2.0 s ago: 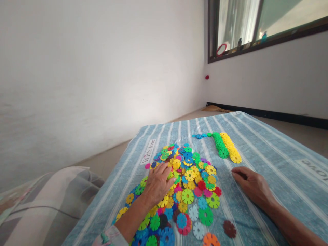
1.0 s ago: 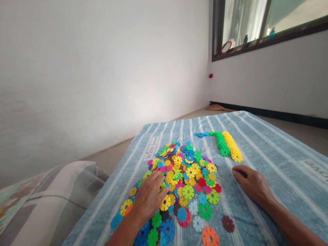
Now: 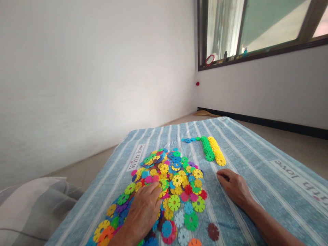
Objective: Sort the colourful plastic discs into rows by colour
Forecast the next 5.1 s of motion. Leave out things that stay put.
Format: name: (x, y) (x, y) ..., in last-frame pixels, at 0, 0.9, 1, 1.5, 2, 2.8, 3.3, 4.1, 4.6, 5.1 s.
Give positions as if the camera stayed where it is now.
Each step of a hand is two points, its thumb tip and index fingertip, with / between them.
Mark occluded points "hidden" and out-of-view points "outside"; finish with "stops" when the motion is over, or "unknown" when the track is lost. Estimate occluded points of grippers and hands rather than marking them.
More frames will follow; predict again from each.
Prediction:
left hand: (158, 199)/(163, 191) (152, 198)/(157, 195) (155, 196)/(159, 194) (159, 193)/(165, 189) (157, 192)/(161, 195) (152, 200)/(159, 189) (151, 200)/(157, 194) (153, 197)/(157, 196) (173, 187)/(174, 187) (176, 187)/(178, 184)

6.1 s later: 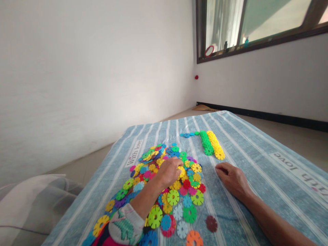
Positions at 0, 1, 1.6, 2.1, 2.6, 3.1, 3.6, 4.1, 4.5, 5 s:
yellow plastic disc: (180, 172) (170, 173) (176, 164) (205, 159) (221, 152) (221, 153) (222, 154) stops
left hand: (178, 172)/(181, 172) (170, 173)/(167, 174) (176, 162)/(174, 161) (204, 158)/(204, 158) (220, 152)/(221, 151) (221, 157)/(220, 150) (221, 158)/(222, 154) (202, 156)/(202, 155) (176, 155)/(175, 160) (171, 173)/(169, 176)
right hand: (218, 169)/(214, 171) (218, 170)/(215, 171) (218, 169)/(214, 170) (217, 167)/(213, 170) (213, 173)/(211, 177) (212, 172)/(210, 177) (213, 173)/(211, 177) (212, 174)/(213, 180) stops

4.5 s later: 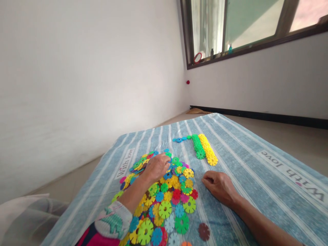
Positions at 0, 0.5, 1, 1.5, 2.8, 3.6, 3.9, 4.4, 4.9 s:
green plastic disc: (176, 161) (176, 161) (176, 161) (176, 161) (183, 163) (187, 163) (189, 164) (185, 154) (185, 147)
left hand: (168, 163)/(168, 168) (164, 182)/(161, 185) (163, 193)/(164, 193) (177, 163)/(176, 165) (183, 164)/(181, 163) (189, 164)/(185, 165) (187, 166)/(186, 167) (188, 155)/(186, 152) (188, 146)/(186, 143)

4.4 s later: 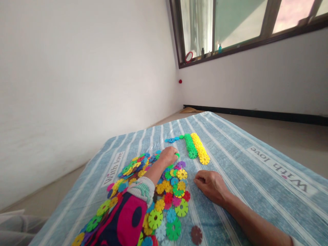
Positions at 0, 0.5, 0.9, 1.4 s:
green plastic disc: (177, 156) (177, 148) (181, 137) (182, 136)
left hand: (180, 156)/(178, 153) (180, 147)/(178, 144) (183, 137)/(181, 134) (184, 137)/(182, 134)

